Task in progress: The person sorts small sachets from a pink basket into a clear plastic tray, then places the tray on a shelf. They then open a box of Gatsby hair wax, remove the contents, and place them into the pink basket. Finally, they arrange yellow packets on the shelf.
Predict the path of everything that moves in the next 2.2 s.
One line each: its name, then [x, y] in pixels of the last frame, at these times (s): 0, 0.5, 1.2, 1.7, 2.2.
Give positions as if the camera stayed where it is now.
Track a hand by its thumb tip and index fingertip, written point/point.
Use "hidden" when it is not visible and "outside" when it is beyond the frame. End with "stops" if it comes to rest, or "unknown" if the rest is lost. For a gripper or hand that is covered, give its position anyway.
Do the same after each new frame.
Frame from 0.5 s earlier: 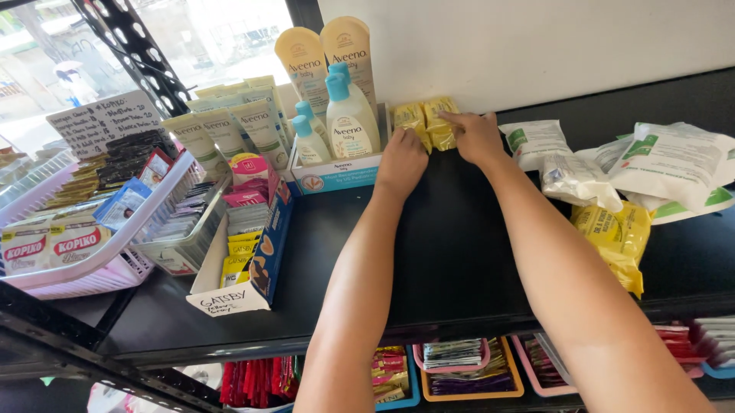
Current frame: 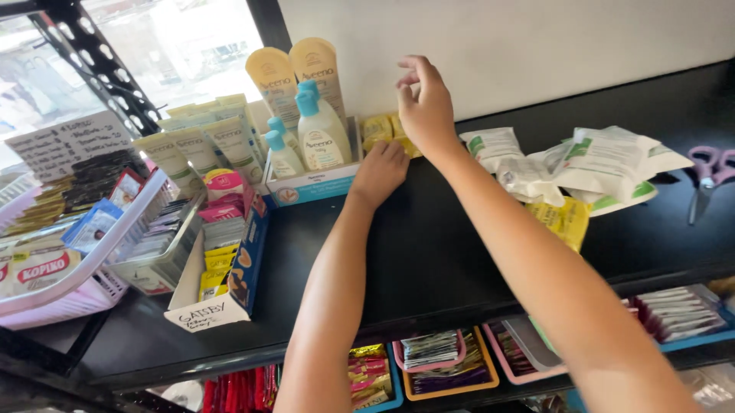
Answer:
large yellow packet: [563, 223] [543, 255] [427, 255] [435, 224] [427, 232]
white plastic-wrapped packet: [528, 181] [528, 181] [528, 181] [452, 176] [485, 196]
left hand: [399, 167]/[397, 161] [438, 193]/[455, 171] [390, 144]/[403, 127] [449, 267]/[433, 222] [422, 270]/[399, 215]
right hand: [406, 91]/[400, 63] [597, 273]/[520, 251] [493, 199]/[453, 170] [468, 176]/[468, 169] [496, 190]/[518, 184]

